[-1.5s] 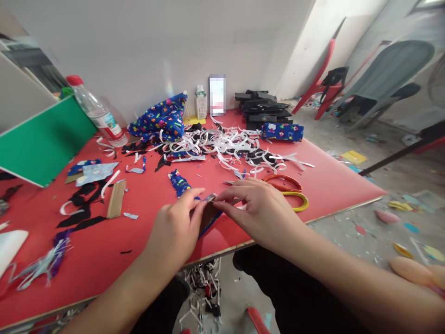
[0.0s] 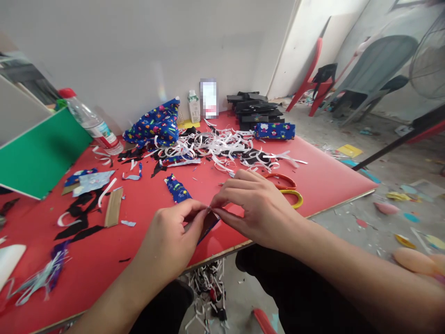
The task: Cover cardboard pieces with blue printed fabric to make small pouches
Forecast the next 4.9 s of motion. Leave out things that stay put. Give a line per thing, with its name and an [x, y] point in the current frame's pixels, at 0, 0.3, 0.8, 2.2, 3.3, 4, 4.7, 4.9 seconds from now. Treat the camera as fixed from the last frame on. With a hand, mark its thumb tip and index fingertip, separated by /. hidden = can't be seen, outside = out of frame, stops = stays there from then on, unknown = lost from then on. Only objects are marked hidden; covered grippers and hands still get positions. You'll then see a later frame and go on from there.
cardboard piece covered in blue printed fabric: [207, 225] [206, 226] [195, 237] [204, 212] [209, 196] [223, 231] [211, 229] [210, 231]
left hand: [211, 208]/[215, 209] [208, 209]/[212, 220] [202, 196]/[200, 205] [200, 189]/[191, 180] [188, 186]/[181, 188] [208, 195]/[204, 199] [207, 198]/[208, 207] [206, 199]/[207, 208]
right hand: [212, 207]/[214, 210] [211, 205]/[215, 210] [215, 198]/[210, 203] [221, 170]/[217, 164] [225, 196]/[225, 199] [209, 199]/[210, 194] [213, 209]/[205, 213] [213, 209]/[204, 213]

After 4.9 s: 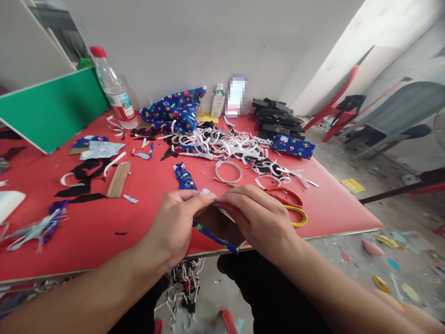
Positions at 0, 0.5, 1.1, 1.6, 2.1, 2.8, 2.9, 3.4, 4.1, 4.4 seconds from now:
cardboard piece covered in blue printed fabric: [218, 225] [216, 223] [212, 203] [196, 189] [216, 208] [224, 212] [226, 212] [227, 221] [220, 224] [221, 222]
left hand: [221, 193]/[219, 202] [219, 196]/[216, 204] [204, 178]/[202, 185] [174, 164]/[169, 166] [204, 182]/[202, 184] [214, 224]/[229, 199] [213, 235]/[231, 196] [213, 199]/[216, 227] [210, 195]/[220, 220] [225, 205]/[211, 230]
right hand: [225, 205]/[215, 206] [223, 202]/[218, 208] [234, 193]/[232, 197] [268, 180]/[261, 181] [224, 205]/[218, 183] [230, 204]/[228, 207] [233, 206]/[233, 206] [235, 215]/[232, 213] [224, 205]/[220, 211] [220, 208]/[219, 215]

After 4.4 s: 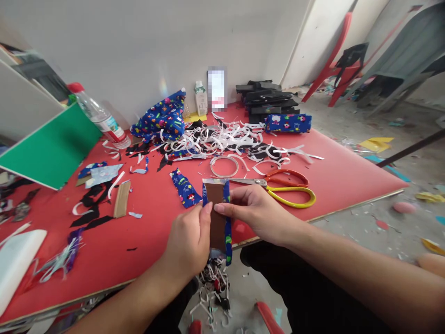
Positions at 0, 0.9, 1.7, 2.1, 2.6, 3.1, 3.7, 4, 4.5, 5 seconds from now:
cardboard piece covered in blue printed fabric: [218, 223] [214, 236] [222, 216] [220, 217] [224, 230] [225, 247] [240, 204] [241, 198] [225, 216] [211, 185]
left hand: [218, 205]/[211, 232] [210, 197]/[212, 218] [217, 211]/[221, 240] [205, 208]/[222, 230] [196, 210]/[215, 236] [202, 200]/[217, 217] [234, 208]/[227, 233] [237, 210]/[226, 233] [213, 198]/[212, 220] [199, 203]/[210, 193]
right hand: [211, 210]/[216, 215] [203, 219]/[213, 225] [218, 199]/[216, 203] [218, 199]/[215, 201] [217, 221]/[226, 222] [216, 197]/[233, 218] [244, 159]/[248, 181] [249, 158]/[241, 176] [227, 184]/[225, 198] [230, 173]/[217, 180]

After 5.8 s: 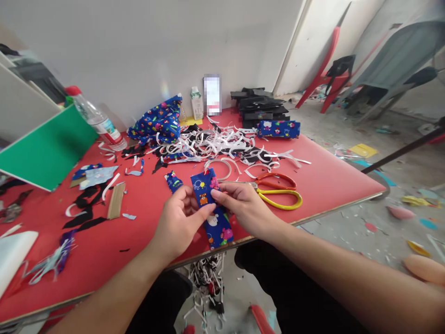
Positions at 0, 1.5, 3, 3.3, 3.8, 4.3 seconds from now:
cardboard piece covered in blue printed fabric: [211, 210] [202, 193] [182, 202] [175, 192] [177, 194] [189, 198]
thin white tape roll: [218, 169] [218, 169] [210, 165] [212, 167] [205, 192] [199, 204]
left hand: [215, 201]/[205, 197] [211, 204]/[196, 175] [181, 176]/[195, 188] [170, 171]/[176, 177] [169, 181]/[173, 183] [183, 185]/[192, 177]
right hand: [209, 191]/[211, 202] [210, 187]/[222, 188] [214, 168]/[212, 172] [204, 167]/[203, 167] [185, 191]/[188, 192] [183, 184]/[185, 190]

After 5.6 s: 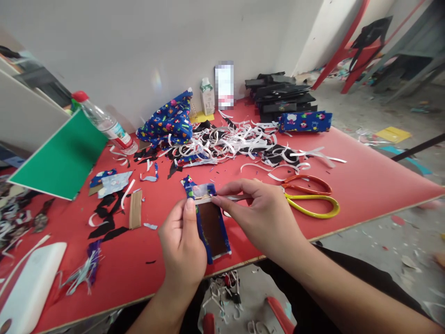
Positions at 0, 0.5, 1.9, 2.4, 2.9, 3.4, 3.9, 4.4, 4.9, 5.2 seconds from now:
cardboard piece covered in blue printed fabric: [210, 224] [211, 225] [213, 235] [205, 231] [221, 213] [215, 202] [219, 196] stops
thin white tape roll: [238, 199] [239, 200] hidden [240, 195] [246, 177] stops
left hand: [193, 198]/[202, 199] [194, 199]/[202, 195] [214, 204]/[211, 211] [201, 194]/[200, 198] [200, 195]/[199, 201] [203, 199]/[208, 201] [202, 201]/[207, 228] [207, 203]/[214, 228] [206, 203]/[216, 221] [207, 204]/[214, 226]
right hand: [214, 196]/[217, 197] [215, 196]/[219, 185] [215, 207]/[220, 211] [246, 181]/[255, 135] [238, 175]/[234, 171] [212, 205]/[207, 204] [208, 209]/[201, 210] [211, 204]/[212, 210] [211, 205]/[211, 210] [212, 204]/[213, 213]

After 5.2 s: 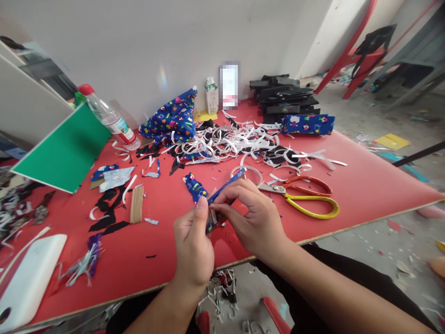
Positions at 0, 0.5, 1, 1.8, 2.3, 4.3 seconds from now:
cardboard piece covered in blue printed fabric: [223, 191] [195, 188] [228, 215] [246, 239] [239, 229] [235, 196]
left hand: [210, 199]/[216, 221] [173, 176]/[178, 187] [202, 195]/[216, 199] [207, 233]/[229, 210] [212, 206]/[216, 238] [215, 214]/[231, 210]
right hand: [215, 199]/[216, 209] [217, 248]/[222, 256] [218, 209]/[224, 223] [227, 225]/[234, 231] [225, 227]/[236, 232] [225, 210]/[226, 218]

